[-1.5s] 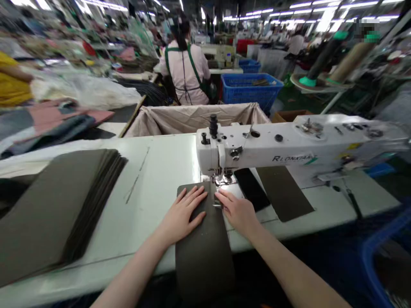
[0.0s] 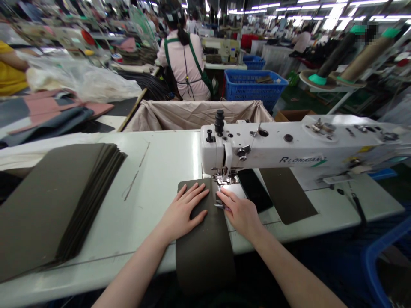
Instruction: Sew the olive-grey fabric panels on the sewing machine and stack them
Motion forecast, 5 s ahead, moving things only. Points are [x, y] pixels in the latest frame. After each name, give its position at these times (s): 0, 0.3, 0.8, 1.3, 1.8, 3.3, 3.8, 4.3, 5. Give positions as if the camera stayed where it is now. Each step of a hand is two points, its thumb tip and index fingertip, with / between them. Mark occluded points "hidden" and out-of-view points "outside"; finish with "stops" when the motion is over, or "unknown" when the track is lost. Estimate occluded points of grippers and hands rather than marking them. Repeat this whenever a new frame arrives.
olive-grey fabric panel: [202, 229] [201, 229] [199, 220] [199, 200] [197, 180] hidden [192, 158] [192, 158] [166, 216]
pink thread snips: [221, 206] [222, 208] [222, 206] [222, 206] [222, 206] [223, 208] [224, 208] [224, 207] [229, 212]
right hand: [226, 207]/[218, 193] [227, 208]/[218, 194] [226, 207]/[218, 194] [227, 208]/[218, 194] [227, 208]/[218, 194] [228, 209]/[218, 195] [228, 208]/[218, 195] [227, 208]/[218, 195] [233, 216]/[224, 205]

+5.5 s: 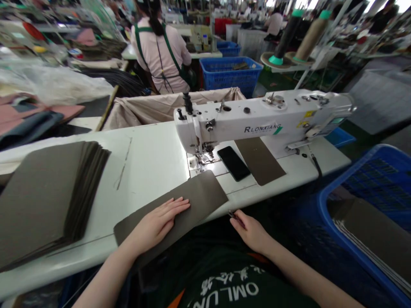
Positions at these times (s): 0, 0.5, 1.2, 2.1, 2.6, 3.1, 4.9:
olive-grey fabric panel: [175, 214] [179, 213] [178, 212] [188, 238] [185, 232] [19, 170] [35, 200]
pink thread snips: [234, 217] [240, 211] [248, 204] [244, 180] [239, 183] [243, 190] hidden
left hand: [173, 218]/[189, 206] [180, 216]/[196, 207] [184, 230]/[191, 207] [118, 230]/[124, 223] [102, 231]/[112, 225] outside [181, 222]/[199, 209]
right hand: [233, 221]/[234, 223] [237, 214]/[239, 219] [243, 208]/[245, 208] [237, 185]/[236, 192] [231, 189]/[231, 193] [236, 190]/[234, 189] unknown

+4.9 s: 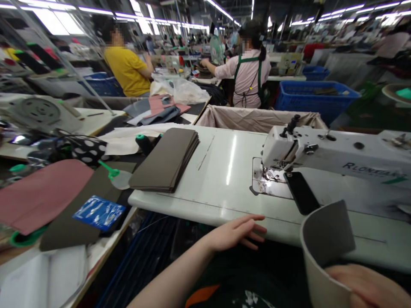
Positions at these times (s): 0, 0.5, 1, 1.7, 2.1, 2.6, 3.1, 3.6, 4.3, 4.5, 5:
olive-grey fabric panel: hidden [259, 234] [232, 214] [250, 207] [250, 206] [250, 205] [248, 206] [249, 200] [250, 185] [250, 180] [251, 165]
left hand: [254, 221]/[265, 218] [239, 219]/[255, 210] [229, 205]/[238, 193] [260, 199]/[264, 184] [260, 198]/[265, 182] [259, 198]/[265, 182] [259, 194]/[265, 182] [256, 189]/[263, 183] stops

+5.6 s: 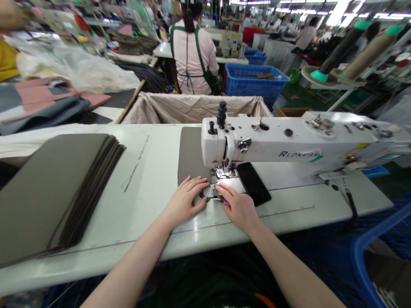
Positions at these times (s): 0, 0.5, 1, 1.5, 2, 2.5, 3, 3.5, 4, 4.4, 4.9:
olive-grey fabric panel: [193, 157] [193, 153] [192, 154] [191, 156] [187, 206] [175, 239] [196, 229] [196, 229] [197, 229] [197, 228] [197, 225]
pink thread snips: [222, 200] [221, 201] [222, 200] [223, 200] [222, 201] [220, 223] [254, 267] [265, 249] [262, 244] [261, 242] [253, 249]
left hand: [205, 199]/[211, 185] [206, 198]/[211, 182] [205, 197]/[209, 180] [205, 198]/[204, 177] [191, 262]/[196, 251] [137, 276]/[145, 269] [140, 252]/[152, 243] [194, 257]/[197, 225] [194, 257]/[198, 225] [194, 256]/[199, 225] [150, 269]/[160, 242]
right hand: [224, 202]/[217, 188] [224, 202]/[217, 187] [224, 202]/[218, 188] [226, 202]/[218, 189] [226, 203]/[219, 191] [212, 224]/[205, 219] [248, 266]/[239, 255] [265, 254]/[266, 255] [260, 250]/[261, 250] [263, 248]/[261, 252] [253, 249]/[244, 234]

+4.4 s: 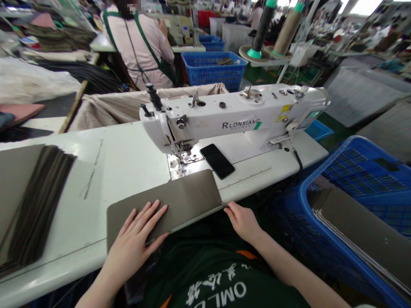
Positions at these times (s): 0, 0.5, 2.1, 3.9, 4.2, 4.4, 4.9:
olive-grey fabric panel: [166, 211] [165, 208] outside hidden hidden hidden hidden
pink thread snips: [227, 206] [218, 211] [221, 198] [211, 180] stops
stack of olive-grey fabric panels: [365, 233] [365, 233] [365, 233] [365, 233] [379, 237] [374, 237] [388, 242]
left hand: [167, 235]/[166, 208] [124, 258]/[131, 233] unknown
right hand: [228, 210]/[229, 215] [218, 213]/[209, 203] [208, 201]/[210, 201] [373, 204]/[369, 200] [375, 217]/[363, 210] [372, 219]/[362, 211] [388, 224]/[369, 213]

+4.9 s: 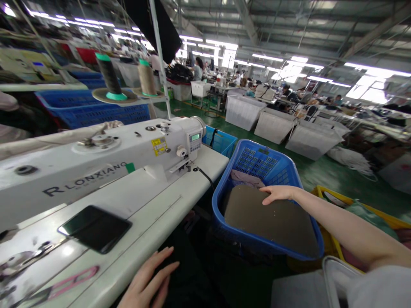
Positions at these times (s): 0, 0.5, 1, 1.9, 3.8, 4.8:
stack of olive-grey fabric panels: [268, 218] [261, 248] [159, 231] [147, 203] [143, 197] [143, 197]
left hand: [173, 282]/[186, 261] outside/[265, 265] [144, 229]/[143, 221] [118, 188]/[127, 188] [143, 239]/[131, 215] unknown
right hand: [263, 204]/[258, 199] [264, 237]/[254, 205] [155, 200]/[161, 198] [149, 191]/[155, 192] [215, 179]/[212, 181] [234, 184]/[235, 185]

